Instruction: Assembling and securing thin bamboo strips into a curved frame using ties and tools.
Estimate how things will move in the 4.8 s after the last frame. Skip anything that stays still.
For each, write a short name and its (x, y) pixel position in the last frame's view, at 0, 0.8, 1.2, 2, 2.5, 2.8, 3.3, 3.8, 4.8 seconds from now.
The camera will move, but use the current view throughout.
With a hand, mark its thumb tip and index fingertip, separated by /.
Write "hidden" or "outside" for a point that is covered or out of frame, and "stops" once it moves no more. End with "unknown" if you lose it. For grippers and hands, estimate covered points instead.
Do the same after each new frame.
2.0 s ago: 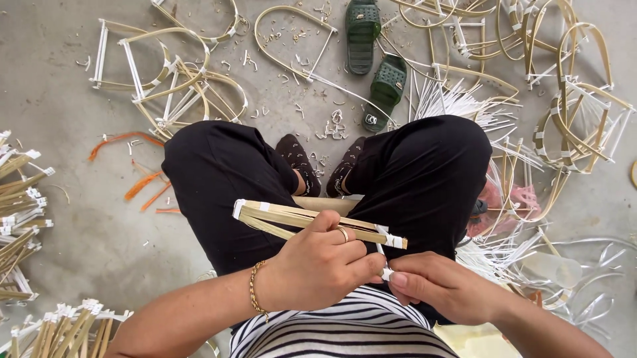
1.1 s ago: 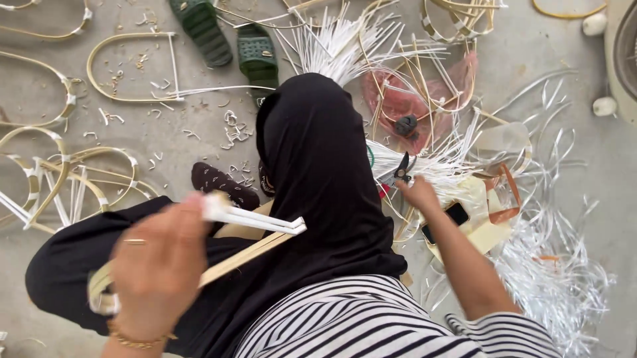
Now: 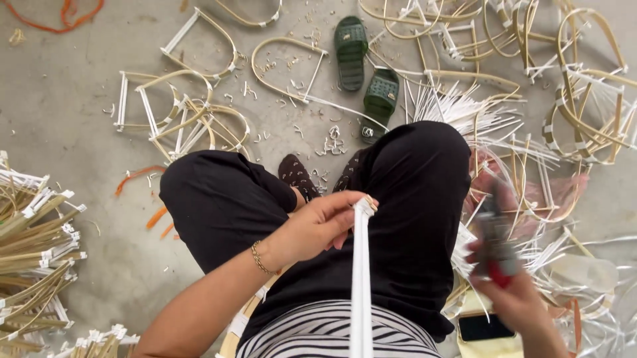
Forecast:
bound bamboo arch frame with white wraps: (299, 293) (325, 295) (330, 292) (159, 158) stops
red-handled pruning shears: (495, 241) (427, 246) (427, 233) hidden hidden hidden (419, 186) (419, 186) hidden
bamboo arch with white crossbar: (398, 12) (398, 12) (398, 12) (398, 12) (398, 12) (398, 12) (398, 12) (324, 62) (369, 108)
bamboo arch with white crossbar: (289, 69) (289, 69) (289, 69) (289, 69) (289, 69) (289, 69) (289, 69) (289, 69) (275, 95)
left hand: (357, 213)/(376, 203) (369, 217)/(381, 213) (369, 209)/(380, 208) (215, 163)/(214, 158) (300, 209)/(298, 190) (300, 198)/(300, 177) (310, 207)/(308, 187) (309, 200)/(309, 180) (284, 134)/(284, 132)
right hand: (475, 281)/(483, 237) (421, 292)/(416, 228) (418, 257)/(417, 239) (477, 238)/(475, 217) (441, 191)/(448, 178) (417, 137)/(421, 122) (395, 58)/(398, 28) (367, 120)/(364, 111) (388, 165)/(387, 156)

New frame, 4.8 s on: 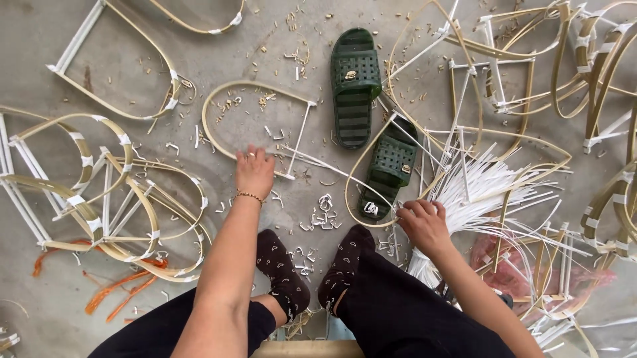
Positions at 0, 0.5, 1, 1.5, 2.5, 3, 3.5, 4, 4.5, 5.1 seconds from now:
bamboo arch with white crossbar: (390, 171) (414, 169) outside (293, 316) outside outside stops
bamboo arch with white crossbar: (259, 126) (255, 192) outside outside outside outside outside outside outside outside
left hand: (269, 163)/(269, 157) (323, 215)/(338, 199) unknown
right hand: (400, 223)/(399, 212) (442, 218)/(436, 203) outside (411, 342)/(415, 307) outside outside outside outside outside outside

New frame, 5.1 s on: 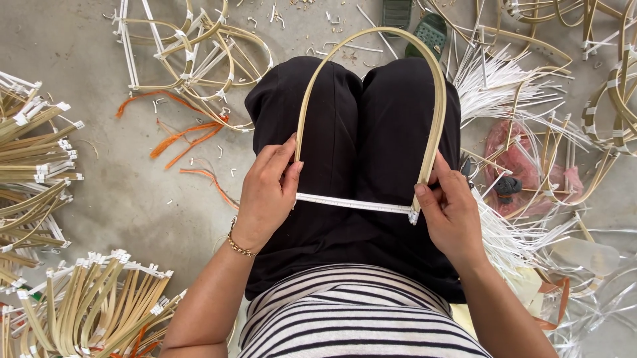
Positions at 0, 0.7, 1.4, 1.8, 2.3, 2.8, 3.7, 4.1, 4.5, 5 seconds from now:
bamboo arch with white crossbar: (371, 120) (370, 126) (361, 107) (355, 125) (345, 108) (343, 104) (257, 173) (207, 207) (221, 219) (257, 176)
bamboo arch with white crossbar: (368, 124) (368, 131) (360, 117) (354, 133) (344, 116) (342, 113) (258, 181) (208, 214) (223, 225) (259, 184)
left hand: (301, 164)/(298, 135) (295, 171)/(294, 146) (287, 121)/(284, 103) (283, 128)/(286, 114) (298, 126)/(294, 95) (321, 125)/(323, 68) (206, 179)/(206, 153) (107, 178)/(119, 169) (113, 175)/(124, 164) (191, 181)/(199, 166)
right hand: (417, 187)/(431, 150) (426, 206)/(428, 174) (403, 136)/(410, 118) (402, 137)/(401, 126) (395, 150)/(405, 87) (361, 126)/(375, 84) (514, 143)/(498, 150) (426, 157)/(425, 158) (426, 155)/(427, 157) (466, 124)/(463, 128)

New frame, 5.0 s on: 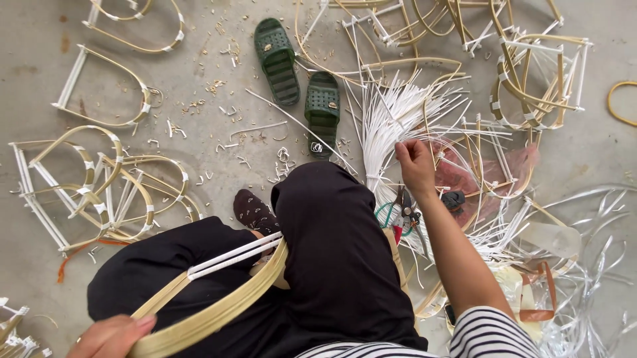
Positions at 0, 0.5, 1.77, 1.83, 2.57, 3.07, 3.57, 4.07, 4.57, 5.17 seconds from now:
bamboo arch with white crossbar: (211, 295) (225, 284) (233, 279) (233, 278) (206, 266) (218, 288) (207, 295) (211, 300) (209, 298) (223, 260)
bamboo arch with white crossbar: (215, 302) (229, 291) (236, 286) (237, 285) (209, 272) (222, 296) (210, 301) (215, 306) (212, 305) (225, 267)
long white binding strip: hidden (403, 153) (138, 115) (112, 276) (409, 223) (297, 312) (304, 353) (240, 249) (219, 250) (218, 258)
left hand: (139, 340)/(142, 320) (181, 326)/(165, 292) (195, 315)/(181, 288) (201, 308)/(189, 281) (188, 286)/(176, 260) (209, 309)/(196, 272) (209, 317)/(199, 274) (213, 309)/(203, 293) (211, 313)/(204, 288) (210, 297)/(204, 271)
right hand: (401, 146)/(400, 150) (403, 145)/(404, 142) (217, 208)/(211, 198) (188, 273)/(188, 258) unknown

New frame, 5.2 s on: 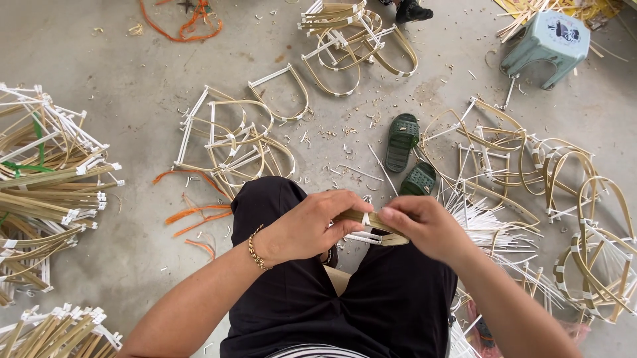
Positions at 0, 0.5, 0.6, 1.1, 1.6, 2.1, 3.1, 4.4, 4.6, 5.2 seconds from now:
bamboo arch with white crossbar: (368, 220) (370, 218) (369, 219) (374, 229) (370, 239) (363, 242) (365, 250) (363, 241) stops
bamboo arch with white crossbar: (366, 226) (368, 224) (368, 225) (373, 235) (369, 245) (361, 248) (363, 256) (361, 247) stops
long white binding strip: (366, 217) (355, 246) (366, 288) (385, 341) (425, 199) (458, 194) (413, 193) (425, 182) (367, 241) (464, 279)
left hand: (362, 231)/(371, 211) (365, 231)/(370, 215) (364, 234)/(369, 217) (368, 240)/(376, 224) (369, 260)/(371, 228) (357, 256)/(366, 237) (364, 264)/(373, 243) (366, 260)/(372, 237) (364, 252)/(370, 232) (366, 263)/(374, 236)
right hand: (382, 218)/(385, 227) (361, 241)/(361, 247) (359, 257)/(366, 257) (368, 280)/(382, 276) (374, 197)/(377, 210) (517, 150)/(511, 170) (423, 163)/(419, 165) (468, 167)/(458, 180) (389, 255)/(391, 256) (378, 203)/(380, 213)

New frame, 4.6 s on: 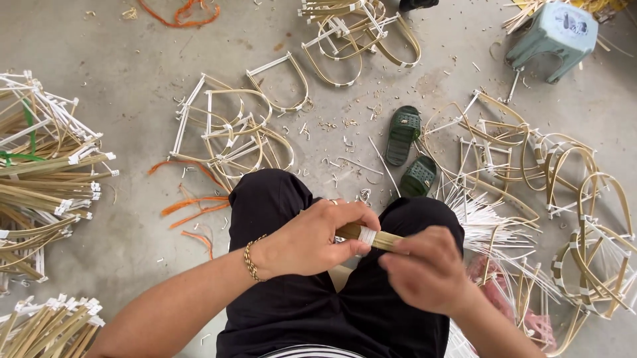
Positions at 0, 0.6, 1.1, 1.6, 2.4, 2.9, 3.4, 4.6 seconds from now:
bamboo arch with white crossbar: (366, 234) (367, 238) (363, 235) (365, 238) (358, 220) (373, 227) (372, 230) (374, 222)
bamboo arch with white crossbar: (364, 240) (365, 244) (361, 241) (363, 244) (357, 226) (371, 233) (370, 236) (372, 228)
long white binding strip: (368, 237) (466, 276) (365, 241) (424, 243) (372, 228) (385, 297) (464, 262) (455, 183)
left hand: (366, 248)/(372, 228) (367, 259)/(376, 232) (362, 251)/(369, 231) (362, 259)/(367, 231) (356, 236)/(368, 216) (363, 239)/(383, 224) (377, 249)/(381, 219) (378, 238)/(376, 216)
right hand: (390, 251)/(392, 252) (380, 198)/(382, 208) (404, 241)/(403, 236) (365, 222)/(374, 221) (366, 239)/(363, 239) (365, 287)/(373, 277) (404, 205)/(397, 210) (565, 130)/(553, 131)

